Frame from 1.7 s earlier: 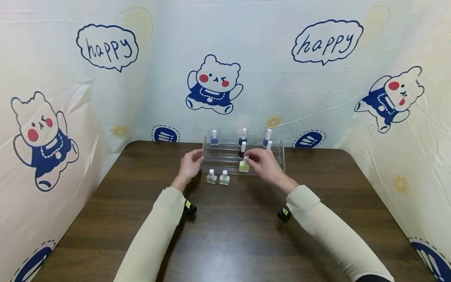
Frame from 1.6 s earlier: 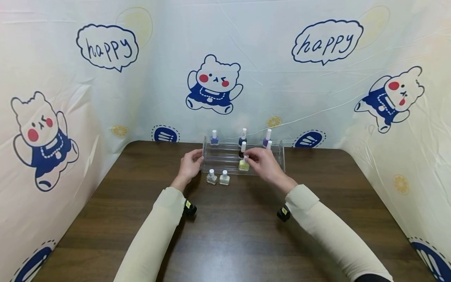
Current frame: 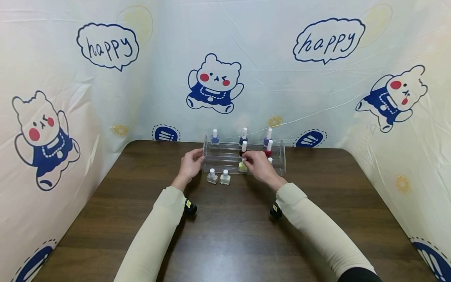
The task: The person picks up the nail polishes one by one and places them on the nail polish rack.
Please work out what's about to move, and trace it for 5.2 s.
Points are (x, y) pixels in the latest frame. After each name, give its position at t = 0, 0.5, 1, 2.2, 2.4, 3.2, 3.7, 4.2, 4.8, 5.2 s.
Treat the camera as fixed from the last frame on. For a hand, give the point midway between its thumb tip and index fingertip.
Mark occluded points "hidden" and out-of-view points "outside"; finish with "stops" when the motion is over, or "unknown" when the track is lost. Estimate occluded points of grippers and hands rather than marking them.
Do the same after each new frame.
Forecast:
pale white nail polish bottle: (225, 178) (225, 178) (225, 178) (225, 178) (225, 178) (225, 178) (225, 178) (223, 167) (218, 153) (215, 148)
right hand: (235, 160) (236, 160) (239, 160) (222, 169) (220, 170) (217, 172) (217, 171) (216, 159) (210, 145) (207, 141)

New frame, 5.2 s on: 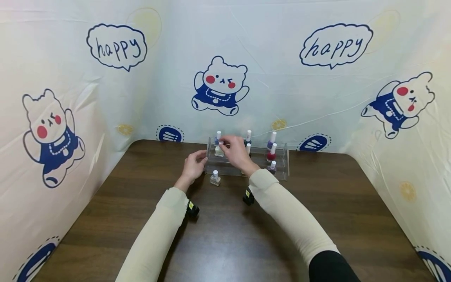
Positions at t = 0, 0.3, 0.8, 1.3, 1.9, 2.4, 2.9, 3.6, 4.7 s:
right hand: (212, 143) (211, 144) (210, 146) (211, 147) (215, 155) (214, 162) (211, 166) (207, 171) unknown

